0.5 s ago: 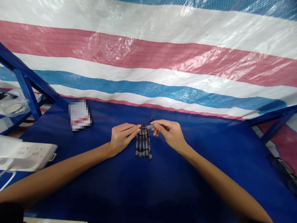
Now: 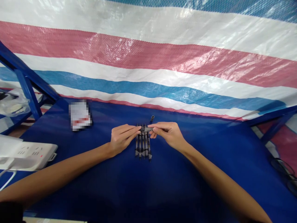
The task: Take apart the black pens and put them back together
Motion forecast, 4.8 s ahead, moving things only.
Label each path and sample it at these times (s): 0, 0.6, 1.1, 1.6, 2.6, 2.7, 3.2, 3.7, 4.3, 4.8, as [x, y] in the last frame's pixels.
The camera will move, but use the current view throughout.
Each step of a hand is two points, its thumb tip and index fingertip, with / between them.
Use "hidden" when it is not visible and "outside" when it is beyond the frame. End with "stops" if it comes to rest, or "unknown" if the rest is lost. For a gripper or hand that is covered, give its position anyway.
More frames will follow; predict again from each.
gray pen grip section: [149, 129] [151, 134] [155, 128] [152, 131] [152, 131] [152, 132] [149, 133] [149, 130] stops
right hand: [153, 129]/[148, 127] [150, 134]/[145, 131] [153, 130]/[150, 128] [152, 132]/[148, 131] [152, 132]/[150, 131] [151, 132]/[149, 132] [148, 133]/[145, 133] [147, 132]/[146, 131] [148, 132]/[145, 131] [150, 130]/[150, 129]

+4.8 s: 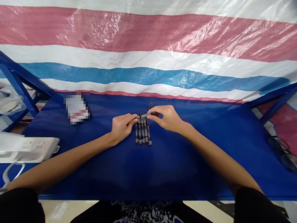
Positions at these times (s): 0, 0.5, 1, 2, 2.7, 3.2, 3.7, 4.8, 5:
black pen: [139, 117] [139, 120] [140, 120] [134, 129] stops
black pen: [148, 131] [148, 131] [148, 131] [157, 130] [145, 111] [140, 114] [138, 114] stops
gray pen grip section: [150, 107] [150, 107] [150, 107] [150, 107] [150, 107] [150, 105] [152, 109] [147, 112] [147, 113]
right hand: [147, 117]/[147, 116] [149, 119]/[148, 120] [150, 118]/[149, 119] [153, 120]/[157, 124] [150, 112]/[150, 110] [151, 106]/[149, 102] [151, 110]/[148, 109] [151, 111]/[145, 111] [150, 112]/[145, 112]

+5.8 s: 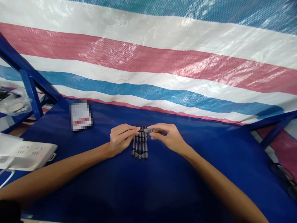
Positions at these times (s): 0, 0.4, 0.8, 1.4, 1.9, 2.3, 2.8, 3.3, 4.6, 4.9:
right hand: [151, 134]/[147, 128] [152, 132]/[148, 129] [155, 132]/[149, 129] [151, 132]/[150, 135] [152, 131]/[149, 130] [156, 131]/[152, 128] [152, 135]/[149, 133] [151, 135]/[149, 129] [158, 131]/[155, 132] [157, 133]/[154, 133]

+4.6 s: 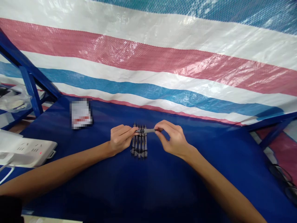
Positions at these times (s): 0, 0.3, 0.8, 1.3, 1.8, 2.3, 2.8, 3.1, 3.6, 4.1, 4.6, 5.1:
black pen: [133, 142] [133, 142] [133, 142] [133, 142] [133, 142] [136, 139] [143, 138] [143, 137] [141, 136] [140, 137] [138, 128] [142, 129]
gray pen grip section: hidden hidden hidden hidden [135, 129] [136, 128] [144, 126] [143, 127] [142, 127] [144, 127] [142, 124] [146, 124]
black pen: [140, 131] [139, 132] [139, 132] [141, 133] [152, 138] [156, 142] [158, 141] [158, 139] [157, 138] [160, 140] stops
black pen: [136, 141] [136, 141] [136, 141] [136, 141] [136, 141] [140, 140] [145, 139] stops
black pen: [140, 141] [140, 141] [140, 141] [140, 141] [140, 141] [144, 141] [147, 139] stops
black pen: [142, 141] [142, 141] [142, 141] [142, 141] [142, 141] [146, 141] [150, 139] stops
black pen: [145, 141] [145, 141] [145, 141] [145, 141] [145, 141] [149, 142] [153, 140] [153, 139] [153, 138] [155, 139] stops
left hand: [137, 131]/[139, 130] [137, 132]/[139, 130] [138, 132]/[140, 130] [140, 134]/[141, 132] [144, 141]/[145, 136] [151, 158]/[153, 135] [154, 158]/[158, 137] [154, 162]/[159, 136] [156, 158]/[158, 140] [144, 127]/[140, 128] [139, 128]/[136, 129] [145, 129]/[143, 130]
right hand: [158, 131]/[155, 131] [157, 132]/[154, 132] [156, 132]/[154, 132] [150, 135]/[148, 136] [154, 127]/[153, 129] [153, 129]/[151, 124] [158, 123]/[155, 122] [157, 125]/[152, 120] [157, 125]/[149, 121] [158, 124]/[152, 120] [154, 126]/[148, 121] [153, 127]/[147, 121]

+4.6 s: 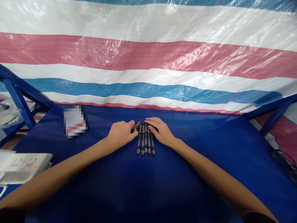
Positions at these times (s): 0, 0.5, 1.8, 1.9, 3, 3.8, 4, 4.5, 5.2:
black pen: [134, 129] [137, 130] [140, 133] [140, 133] stops
gray pen grip section: [138, 125] [142, 124] [147, 135] [147, 135] [147, 132] [149, 132] stops
left hand: [135, 129]/[132, 130] [141, 130]/[139, 132] [138, 132]/[143, 131] [138, 133]/[141, 131] [139, 129]/[136, 137] [138, 131]/[139, 132] [140, 131]/[140, 133] [141, 129]/[139, 140] [137, 130]/[139, 129]
right hand: [150, 125]/[144, 122] [149, 127]/[143, 122] [143, 139]/[150, 146] [142, 140]/[153, 146] [147, 132]/[149, 134] [145, 136]/[150, 137] [146, 136]/[151, 138] [153, 126]/[150, 130] [145, 135]/[151, 140]

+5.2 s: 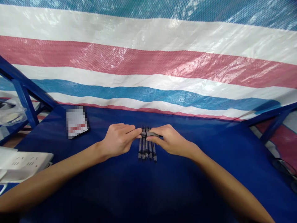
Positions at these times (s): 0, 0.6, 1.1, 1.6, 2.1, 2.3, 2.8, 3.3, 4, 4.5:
black pen: [141, 133] [141, 135] [141, 132] [141, 134] [141, 132] [139, 133] [139, 133] [139, 132] [139, 128] [132, 113]
gray pen grip section: [151, 134] [151, 136] [153, 132] [151, 135] [151, 133] [150, 134] [150, 134] [151, 133] [155, 127] [165, 118]
left hand: [138, 133]/[140, 132] [143, 134]/[138, 143] [139, 132]/[141, 130] [142, 133]/[138, 142] [136, 130]/[138, 131] [136, 132]/[138, 132] [140, 131]/[133, 141] [137, 131]/[137, 133] [137, 127]/[131, 135] [131, 117]/[131, 124]
right hand: [146, 138]/[152, 143] [153, 133]/[150, 134] [148, 136]/[150, 139] [153, 133]/[150, 133] [146, 137]/[148, 139] [146, 137]/[153, 142] [153, 130]/[148, 131] [148, 135]/[151, 139] [150, 129]/[149, 130] [161, 119]/[156, 118]

